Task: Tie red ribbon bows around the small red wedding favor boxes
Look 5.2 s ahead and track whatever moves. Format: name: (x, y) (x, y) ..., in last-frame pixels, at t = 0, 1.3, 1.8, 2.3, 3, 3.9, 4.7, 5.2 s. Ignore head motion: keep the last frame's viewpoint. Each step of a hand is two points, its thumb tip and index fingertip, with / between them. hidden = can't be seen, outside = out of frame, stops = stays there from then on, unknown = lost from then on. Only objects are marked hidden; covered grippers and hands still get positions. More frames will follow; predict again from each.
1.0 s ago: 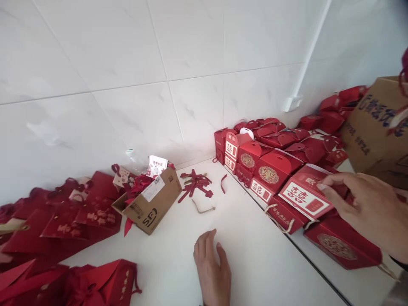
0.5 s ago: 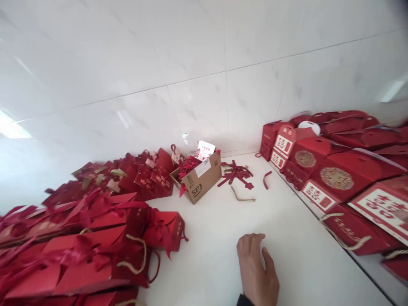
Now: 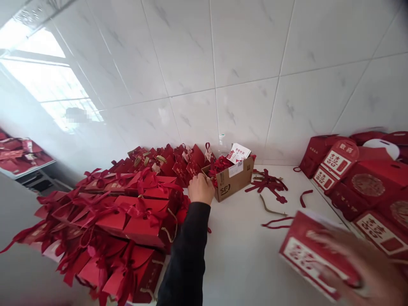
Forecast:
small red favor box with cord handles: (319, 253) (279, 245) (267, 257) (269, 262) (276, 269) (285, 272) stops
long red satin ribbon: hidden hidden hidden (369, 304) (382, 304) (391, 304) outside (381, 299)
left hand: (211, 176)/(205, 172) (258, 230)/(263, 217) (250, 229)/(251, 229) (273, 280)/(273, 269) (297, 289)/(306, 299) (288, 272)/(300, 274) (291, 273)/(303, 290) (273, 269)/(261, 250)

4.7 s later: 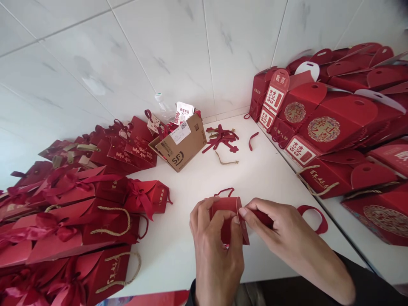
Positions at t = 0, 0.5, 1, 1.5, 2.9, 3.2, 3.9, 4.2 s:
small red favor box with cord handles: (228, 218) (224, 222) (222, 225) (221, 224) (232, 221) stops
long red satin ribbon: (300, 211) (286, 215) (278, 218) (277, 221) (232, 215) (230, 218) (230, 215) (228, 214)
left hand: (230, 218)/(240, 227) (212, 224)/(202, 212) (202, 226)/(196, 215) (196, 220)/(201, 230) (201, 214)/(208, 207) (189, 218)/(205, 225) (196, 222)/(211, 222) (200, 210)/(211, 204)
right hand: (240, 209)/(248, 227) (221, 212)/(221, 220) (212, 214)/(216, 224) (211, 220)/(207, 214) (258, 211)/(246, 199) (257, 212)/(245, 196) (254, 211)/(242, 200) (256, 213)/(242, 200)

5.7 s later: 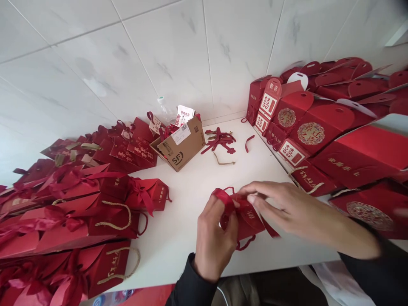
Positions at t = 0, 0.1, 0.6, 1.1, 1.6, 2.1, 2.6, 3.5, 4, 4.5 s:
small red favor box with cord handles: (245, 218) (246, 220) (241, 218) (240, 218) (239, 215) (237, 216) (237, 214) (243, 214) (247, 220) (248, 225)
long red satin ribbon: (231, 202) (231, 203) (230, 202) (229, 203) (230, 202) (232, 209) (232, 209) (236, 207) (239, 211) (236, 203)
left hand: (231, 209)/(243, 209) (228, 207)/(242, 204) (227, 208)/(232, 205) (226, 208)/(231, 206) (224, 210)/(230, 209) (212, 221)/(214, 232) (210, 215)/(220, 216) (213, 208)/(224, 217) (225, 203)/(226, 199) (233, 211)/(233, 213)
right hand: (247, 198)/(237, 200) (241, 197)/(227, 197) (242, 201)/(242, 206) (239, 201)/(238, 203) (248, 190)/(241, 190) (269, 183)/(269, 188) (252, 198)/(253, 204) (255, 191)/(254, 193) (254, 188)/(248, 186) (245, 196)/(237, 189)

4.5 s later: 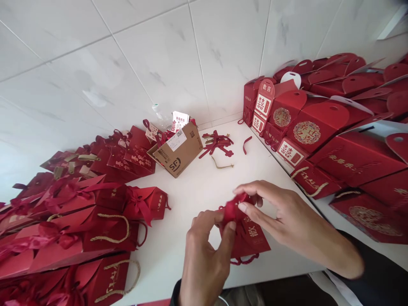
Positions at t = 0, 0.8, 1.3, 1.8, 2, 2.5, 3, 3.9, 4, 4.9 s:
small red favor box with cord handles: (245, 234) (242, 229) (242, 229) (241, 229) (240, 230) (239, 223) (239, 223) (240, 222) (240, 222) (238, 225)
long red satin ribbon: (233, 210) (232, 223) (233, 222) (229, 215) (226, 210) (227, 208) (229, 206) stops
left hand: (230, 218)/(231, 221) (203, 220)/(188, 223) (211, 226)/(214, 237) (221, 217)/(226, 216) (216, 207)/(219, 209) (216, 203)/(217, 211) (231, 206)/(236, 207) (240, 215)/(245, 218) (241, 211)/(246, 218) (232, 199)/(241, 205)
right hand: (241, 202)/(234, 195) (256, 215)/(255, 220) (251, 213)/(248, 218) (233, 211)/(228, 217) (233, 212)/(228, 208) (246, 203)/(241, 208) (234, 209)/(232, 214) (233, 208)/(229, 211) (233, 211)/(227, 217) (238, 205)/(240, 214)

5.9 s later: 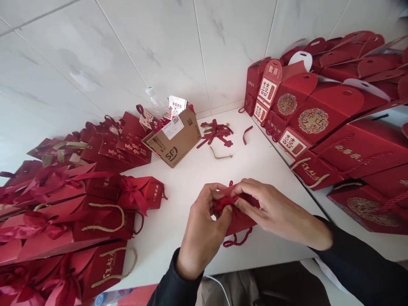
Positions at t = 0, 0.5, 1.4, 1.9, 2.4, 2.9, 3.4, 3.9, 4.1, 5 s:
small red favor box with cord handles: (236, 212) (238, 213) (236, 212) (234, 211) (233, 207) (233, 208) (235, 208) (234, 207) (233, 211) (224, 205)
left hand: (230, 205)/(228, 190) (220, 200)/(230, 194) (222, 206)/(226, 203) (211, 208)/(215, 222) (213, 208)/(213, 210) (205, 202)/(211, 215) (216, 208)/(217, 217) (217, 212)/(216, 205) (211, 215)/(215, 209) (203, 210)/(201, 203)
right hand: (235, 197)/(231, 202) (233, 202)/(228, 203) (232, 197)/(234, 205) (241, 192)/(243, 194) (243, 192)/(247, 200) (244, 189)/(249, 202) (244, 188)/(243, 190) (240, 188)/(239, 187) (246, 189)/(242, 188) (240, 191)/(238, 176)

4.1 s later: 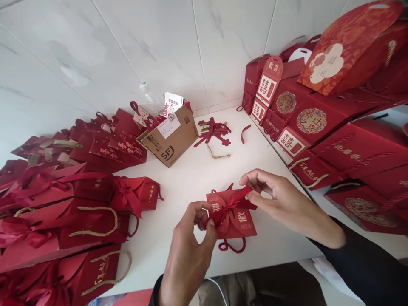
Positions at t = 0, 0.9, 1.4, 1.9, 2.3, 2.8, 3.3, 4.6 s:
small red favor box with cord handles: (231, 214) (222, 208) (224, 209) (222, 212) (222, 212) (222, 214) (225, 219) (224, 225)
long red satin ribbon: (228, 207) (218, 202) (219, 200) (218, 203) (216, 207) (216, 205) (219, 213) (221, 216)
left hand: (208, 218)/(213, 211) (201, 214)/(198, 205) (208, 224)/(197, 207) (200, 230)/(192, 212) (181, 243)/(181, 227) (207, 212)/(213, 215) (206, 215)/(209, 227) (205, 220)/(208, 225)
right hand: (245, 191)/(241, 190) (239, 193)/(236, 178) (238, 196)/(232, 182) (236, 188)/(237, 193) (249, 182)/(249, 185) (217, 197)/(219, 205) (222, 195)/(230, 205) (230, 215)/(228, 216)

